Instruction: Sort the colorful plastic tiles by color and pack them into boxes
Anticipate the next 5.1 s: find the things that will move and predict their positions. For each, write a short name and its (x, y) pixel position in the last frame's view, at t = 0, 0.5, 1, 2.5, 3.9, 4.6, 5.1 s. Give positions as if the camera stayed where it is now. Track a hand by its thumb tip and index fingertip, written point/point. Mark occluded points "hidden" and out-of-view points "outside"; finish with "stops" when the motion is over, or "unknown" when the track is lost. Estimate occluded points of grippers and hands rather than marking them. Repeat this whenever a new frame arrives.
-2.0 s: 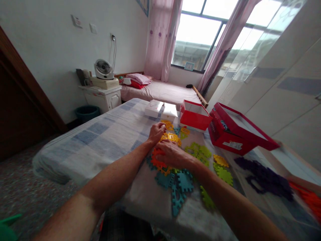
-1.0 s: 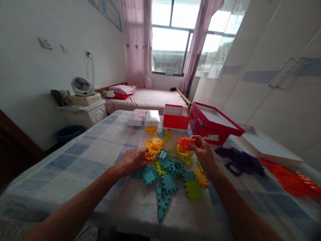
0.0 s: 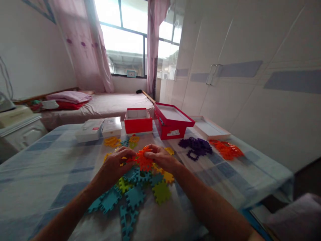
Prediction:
bunch of orange tiles: (144, 159) (208, 135) (225, 146) hidden hidden hidden hidden
small yellow tile: (170, 151) (170, 151) (170, 151) (164, 145) (166, 149) (162, 157) (156, 158)
left hand: (135, 161)/(136, 159) (118, 150)/(116, 146) (102, 150)/(102, 147) (116, 156)/(115, 153) stops
right hand: (144, 154)/(144, 152) (208, 132)/(207, 131) (225, 137)/(226, 137) (159, 151)/(157, 143) (164, 154)/(165, 150) (160, 165)/(158, 161) (158, 159)/(155, 154)

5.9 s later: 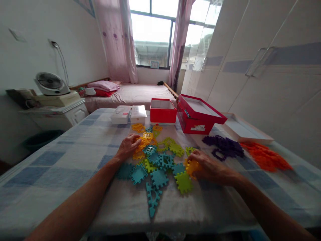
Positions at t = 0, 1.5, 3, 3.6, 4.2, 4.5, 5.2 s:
bunch of yellow tiles: (145, 143) (141, 134) (258, 175) (244, 171) stops
yellow open frame tile: hidden hidden (139, 144) (139, 144) (139, 140) (129, 133) (123, 133)
handful of yellow tiles: hidden hidden (157, 128) (157, 128) (157, 128) (153, 129) (137, 127)
left hand: (142, 140)/(142, 138) (138, 138)/(136, 123) (129, 127)/(136, 129) (132, 130)/(137, 131) (142, 142)/(142, 137) (129, 129)/(132, 130) (123, 130)/(123, 130)
right hand: (195, 173)/(187, 165) (145, 133)/(147, 127) (251, 167)/(249, 162) (264, 158)/(263, 153) (163, 132)/(160, 126) (156, 131)/(155, 129) (137, 127)/(140, 127)

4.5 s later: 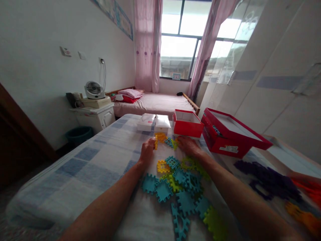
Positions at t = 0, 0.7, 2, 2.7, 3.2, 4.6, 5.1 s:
bunch of yellow tiles: (304, 218) (304, 218) (304, 218) (304, 218) (304, 218) (304, 218) outside
yellow open frame tile: (155, 143) (149, 141) (145, 140) (147, 139) (165, 143) hidden hidden
handful of yellow tiles: (176, 141) (160, 137) (160, 157) (158, 166) (167, 145) (302, 226) hidden
left hand: (155, 138)/(157, 140) (148, 138)/(148, 138) (145, 137)/(146, 137) (148, 136)/(149, 137) (160, 138)/(164, 141) (160, 139)/(165, 145) (161, 139)/(166, 145)
right hand: (179, 144)/(177, 141) (160, 136)/(162, 137) (162, 159)/(164, 157) (162, 168)/(163, 166) (168, 143)/(167, 139) (313, 231)/(311, 214) (270, 221)/(264, 215)

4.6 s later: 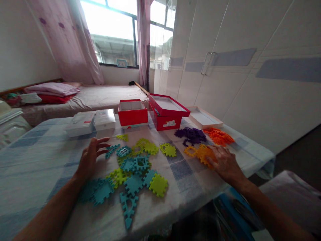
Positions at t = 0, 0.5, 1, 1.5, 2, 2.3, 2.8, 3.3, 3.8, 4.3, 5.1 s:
bunch of yellow tiles: (202, 154) (217, 156) (211, 159) stops
green square tile: (159, 185) (159, 185) (159, 185) (159, 185) (159, 185) (158, 185) (167, 160) (153, 141) hidden hidden hidden
green toothed tile: (168, 150) (168, 150) (167, 149) (164, 138) (164, 138) (164, 138) (164, 138) (164, 138) hidden hidden hidden
cluster of green tiles: (146, 146) (146, 146) (146, 146) (138, 145) (145, 142) stops
small teal square tile: (149, 178) (149, 178) (149, 178) (149, 178) (149, 178) (149, 178) (149, 178) (151, 172) (153, 157) hidden hidden
teal window tile: (124, 152) (124, 152) (124, 152) (124, 152) (124, 152) (124, 152) (124, 152) (126, 154) (128, 157) (110, 145) (117, 148)
teal frame tile: (142, 163) (142, 163) (142, 163) (142, 163) (142, 163) (142, 163) (142, 163) (142, 163) (142, 163) (117, 153) (131, 154)
left hand: (96, 138)/(109, 141) (96, 138)/(110, 141) (96, 138)/(110, 141) (97, 138)/(110, 142) (98, 139)/(110, 141) (99, 139)/(111, 142) (98, 138)/(110, 142) (132, 165)/(134, 152) (131, 160)/(134, 150) (109, 143)/(110, 140) (118, 151)/(119, 143)
right hand: (208, 154)/(208, 146) (191, 162)/(190, 159) (166, 154)/(168, 142) (141, 150)/(136, 147) (153, 142)/(150, 138) (157, 195)/(154, 167) (165, 164)/(161, 146) (153, 180)/(150, 163) (157, 162)/(152, 151) (120, 159)/(121, 143) (131, 162)/(131, 149)

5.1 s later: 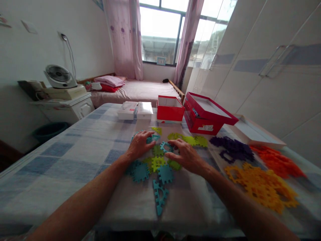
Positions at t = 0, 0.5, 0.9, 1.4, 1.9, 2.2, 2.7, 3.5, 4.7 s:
green perforated tile: (157, 163) (157, 163) (157, 163) (157, 163) (157, 163) (157, 163) (157, 163) (157, 163) (173, 143)
green solid tile: (159, 151) (159, 151) (159, 152) (166, 142) hidden hidden hidden hidden hidden
green solid tile: (175, 163) (175, 163) (175, 163) (175, 163) (175, 163) (174, 158) (186, 142) hidden hidden
teal frame tile: (167, 147) (144, 158) stops
left hand: (153, 141)/(154, 134) (144, 134)/(147, 129) (144, 134)/(147, 130) (144, 134)/(146, 131) (146, 135)/(148, 132) (147, 136)/(150, 134) (143, 132)/(145, 131) (136, 126)/(142, 129) (137, 126)/(142, 130)
right hand: (165, 155)/(166, 143) (155, 168)/(156, 147) (155, 166)/(159, 146) (168, 146)/(166, 139) (177, 159)/(172, 150) (176, 168)/(169, 154) (181, 143)/(182, 136) (156, 148)/(158, 133) (178, 149)/(177, 139)

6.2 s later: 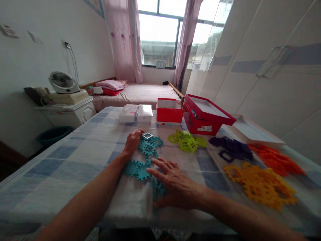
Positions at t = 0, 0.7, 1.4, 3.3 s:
pile of teal tiles: (149, 145) (153, 148) (156, 151) (157, 146)
left hand: (141, 128)/(145, 132) (148, 131)/(151, 135) (148, 143)/(148, 138) unknown
right hand: (156, 205)/(148, 170) (156, 173)/(153, 151) (164, 152)/(165, 140) (162, 156)/(162, 144)

